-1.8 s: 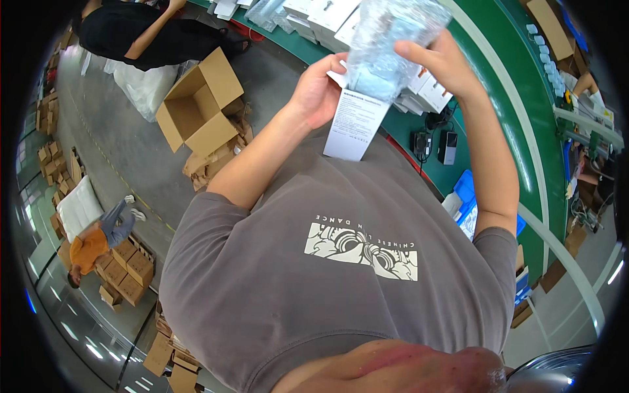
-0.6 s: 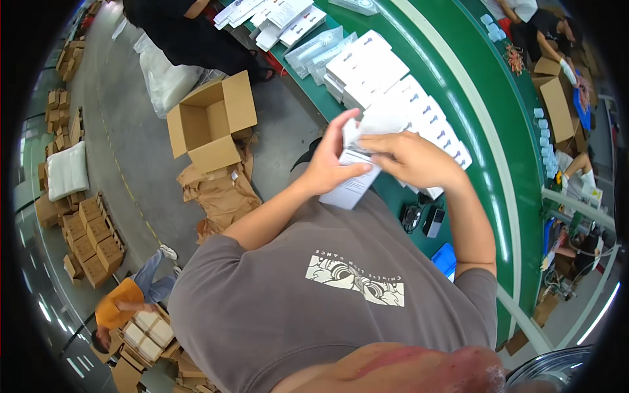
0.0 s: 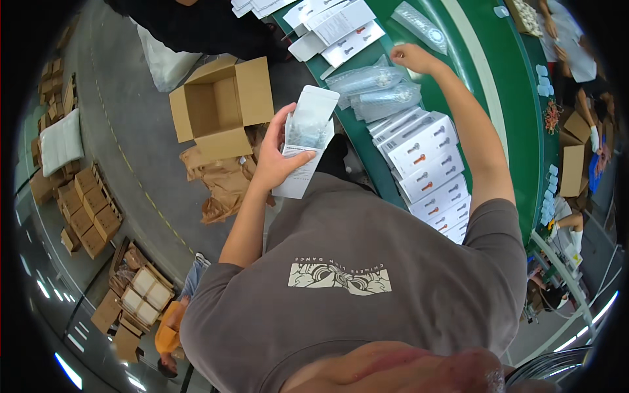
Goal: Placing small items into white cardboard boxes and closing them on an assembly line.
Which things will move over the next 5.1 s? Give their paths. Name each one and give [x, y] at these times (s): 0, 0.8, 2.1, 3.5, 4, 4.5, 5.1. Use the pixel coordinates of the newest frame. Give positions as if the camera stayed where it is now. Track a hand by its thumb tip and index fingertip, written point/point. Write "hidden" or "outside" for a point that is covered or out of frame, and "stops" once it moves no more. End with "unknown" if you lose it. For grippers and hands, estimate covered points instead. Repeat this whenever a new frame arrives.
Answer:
white product box: [303, 152] [365, 104] [422, 255] [379, 251] [377, 231] [385, 227] [391, 230]
bubble-wrapped blue handheld fan: [308, 134] [371, 83] [452, 267] [409, 248] hidden hidden hidden
left hand: [313, 153]/[293, 105] [350, 102]/[395, 94] [436, 279]/[473, 248] [396, 268]/[414, 226] [391, 252]/[411, 232] [404, 240]/[427, 212] [412, 251]/[434, 212]
right hand: [394, 61]/[392, 57] [437, 287]/[433, 286] [474, 302]/[481, 310] [452, 291]/[454, 280] [443, 238]/[450, 227] [425, 242]/[431, 236] [424, 243]/[427, 237]

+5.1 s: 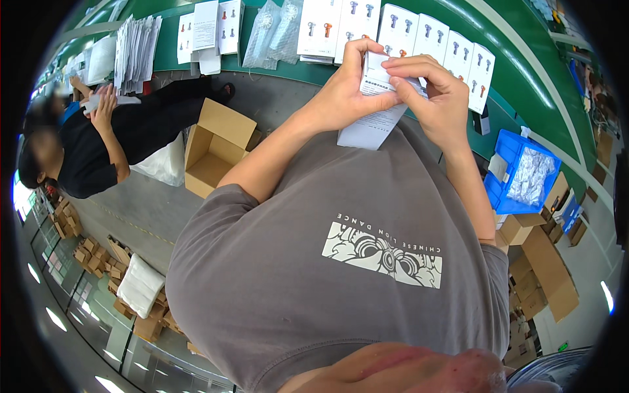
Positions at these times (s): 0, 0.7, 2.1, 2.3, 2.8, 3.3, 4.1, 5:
white product box: [376, 110] [497, 82] [486, 82] stops
white product box: hidden hidden [168, 36] [176, 84] [257, 76] [297, 111] [358, 132] [483, 180]
bubble-wrapped blue handheld fan: hidden outside outside outside outside [260, 7] [383, 65] [512, 190]
left hand: [400, 103]/[379, 50] [483, 58]/[481, 36] [125, 95]/[140, 22] [120, 139]/[138, 69] [244, 68]/[241, 56] [270, 95]/[269, 81] [345, 73]/[339, 61] [496, 162]/[483, 144]
right hand: [397, 83]/[392, 74] [501, 95]/[493, 82] [264, 36]/outside outside outside [264, 16]/outside [384, 97]/[375, 48] [495, 148]/[502, 145]

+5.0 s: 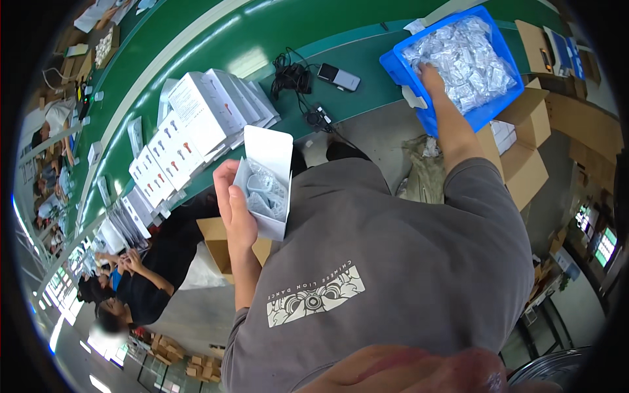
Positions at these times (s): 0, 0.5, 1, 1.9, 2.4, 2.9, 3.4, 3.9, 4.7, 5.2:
white product box: [263, 195] [279, 184] [276, 195] [269, 216] [254, 227] [256, 227] [251, 226] [208, 228] [187, 121] [190, 119]
bubble-wrapped blue handheld fan: [263, 190] [276, 179] hidden hidden hidden hidden hidden hidden hidden hidden
small clear accessory bag: hidden [448, 63] [284, 140] hidden hidden hidden hidden hidden hidden hidden
left hand: [229, 183]/[241, 163] [247, 168]/[251, 153] [247, 142]/[247, 131] [232, 176]/[232, 164] [241, 199]/[239, 179] [278, 188]/[256, 170] [273, 185]/[243, 169] [231, 195]/[209, 179] [177, 117]/[165, 103] [146, 143]/[140, 128]
right hand: [416, 75]/[421, 64] [442, 59]/[440, 59] [298, 134]/[283, 106] [278, 189]/[270, 179] [257, 179]/[243, 175] [246, 167]/[234, 169] [264, 178]/[254, 180] [221, 172]/[214, 174] [232, 75]/[240, 64] [245, 72]/[252, 63]

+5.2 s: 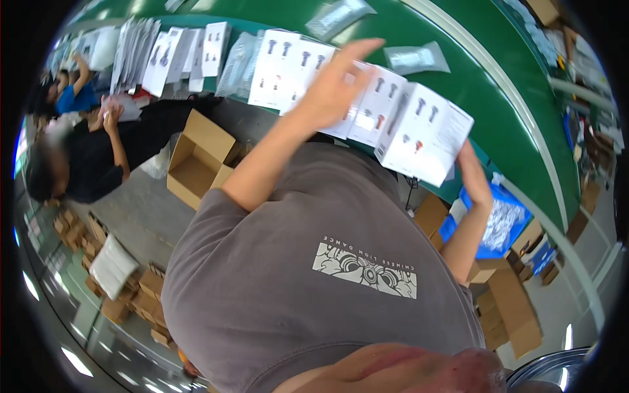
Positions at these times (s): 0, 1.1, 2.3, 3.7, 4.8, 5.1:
white product box: [427, 134] [437, 206] stops
white product box: hidden [183, 60] [338, 213] [398, 221] [402, 223] [398, 226]
bubble-wrapped blue handheld fan: [417, 59] [494, 48] [426, 206] [388, 181] hidden hidden
left hand: [368, 73]/[372, 46] [160, 48]/[153, 46] [353, 168]/[358, 155] [396, 198]/[403, 197] [415, 203]/[420, 195] [415, 205]/[416, 185]
right hand: [462, 146]/[459, 132] [505, 64]/[491, 51] [438, 273]/[448, 218] [460, 201]/[462, 204] [422, 240]/[426, 228] [406, 239]/[408, 226]

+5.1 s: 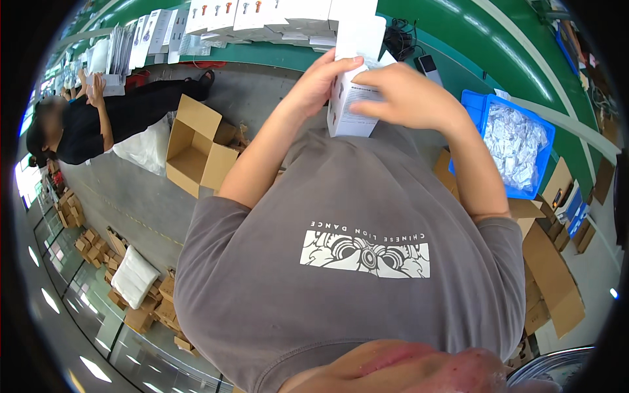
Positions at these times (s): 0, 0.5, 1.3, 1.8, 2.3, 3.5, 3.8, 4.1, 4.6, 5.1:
white product box: [354, 101] [315, 108] [313, 131] [330, 123] [305, 78] [376, 29] [387, 34] outside stops
bubble-wrapped blue handheld fan: outside outside outside outside outside outside outside outside [463, 9] hidden
left hand: [359, 60]/[365, 55] [355, 75]/[367, 60] [345, 79]/[356, 69] [345, 79]/[356, 74] [334, 86]/[334, 59] outside [172, 16]/[171, 17] [201, 31]/[194, 30] [165, 38]/[151, 34] [155, 37]/[139, 37]
right hand: [365, 111]/[368, 99] [369, 87]/[365, 81] [355, 77]/[346, 71] [364, 105]/[354, 93] [341, 74]/[339, 65] [412, 10]/[428, 25] [429, 15]/[426, 25] outside/[399, 6] [469, 23]/[463, 27] outside

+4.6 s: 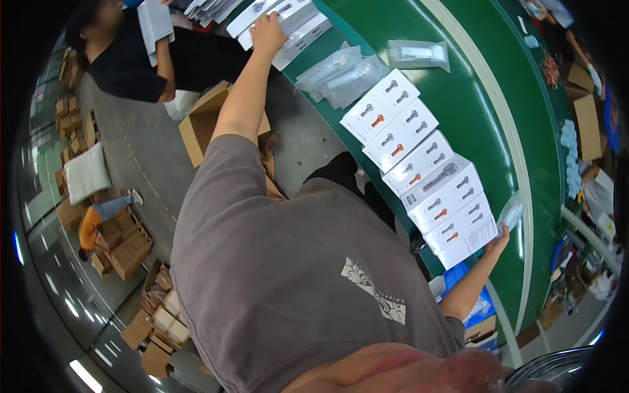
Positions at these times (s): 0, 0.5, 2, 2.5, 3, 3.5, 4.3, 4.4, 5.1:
white product box: [263, 18] [261, 14] [339, 232] [386, 279] [408, 300] [428, 292] [434, 317] [434, 324] [429, 323]
bubble-wrapped blue handheld fan: [510, 211] [558, 234] [355, 193] [461, 264] [443, 309] [452, 299] hidden hidden hidden
small clear accessory bag: hidden hidden hidden hidden hidden [479, 306] [473, 314] [471, 313] [456, 324]
left hand: [285, 31]/[276, 13] [282, 31]/[265, 10] [294, 211]/[318, 196] [416, 241]/[425, 219] [447, 287]/[460, 269] [456, 278]/[460, 266] [470, 304]/[468, 288] [469, 311]/[470, 294] [457, 310]/[464, 296]
right hand: [504, 224]/[498, 220] [548, 253]/[547, 242] [364, 220]/[366, 186] [488, 317]/[517, 286] [437, 309]/[443, 293] [476, 297]/[477, 296] [472, 317]/[478, 318] [470, 314]/[479, 315] [446, 334]/[449, 326]

